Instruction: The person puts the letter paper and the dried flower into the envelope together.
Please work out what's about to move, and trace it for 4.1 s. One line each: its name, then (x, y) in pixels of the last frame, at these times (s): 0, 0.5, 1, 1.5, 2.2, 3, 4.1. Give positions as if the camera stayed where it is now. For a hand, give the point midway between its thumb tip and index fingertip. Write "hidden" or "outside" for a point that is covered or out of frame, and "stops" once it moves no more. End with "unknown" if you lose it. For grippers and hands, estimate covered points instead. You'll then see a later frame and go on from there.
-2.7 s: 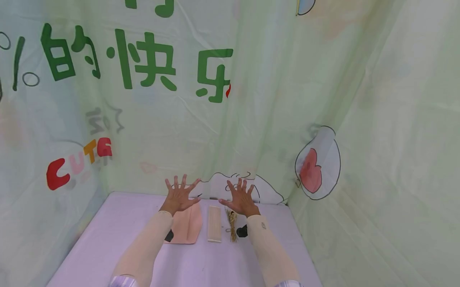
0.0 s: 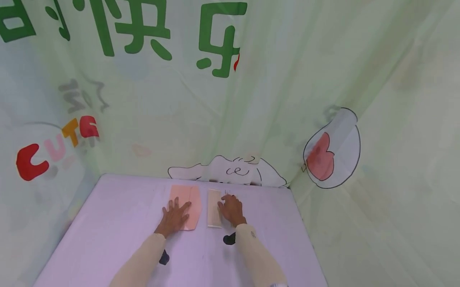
folded beige letter paper: (214, 208) (214, 208) (214, 208) (213, 208) (214, 207) (214, 207) (196, 208)

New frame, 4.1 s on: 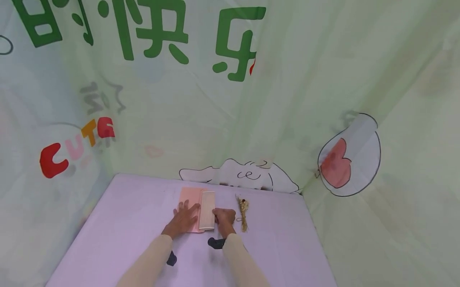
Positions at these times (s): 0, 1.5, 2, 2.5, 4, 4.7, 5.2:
right hand: (225, 210) (220, 209) (216, 209) (212, 208) (211, 209) (227, 201) (251, 198)

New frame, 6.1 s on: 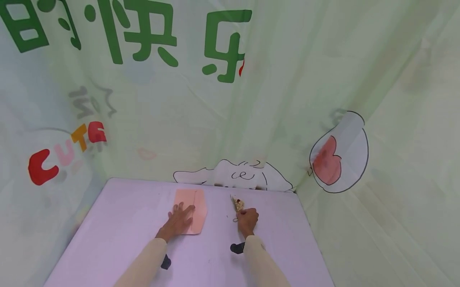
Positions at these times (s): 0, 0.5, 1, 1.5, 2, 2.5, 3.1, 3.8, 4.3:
small dried flower bouquet: (239, 211) (239, 211) (218, 204) (203, 210) (196, 212) stops
right hand: (250, 212) (250, 210) (229, 204) (215, 208) (207, 210) (206, 209) (208, 209) (204, 209) (203, 207)

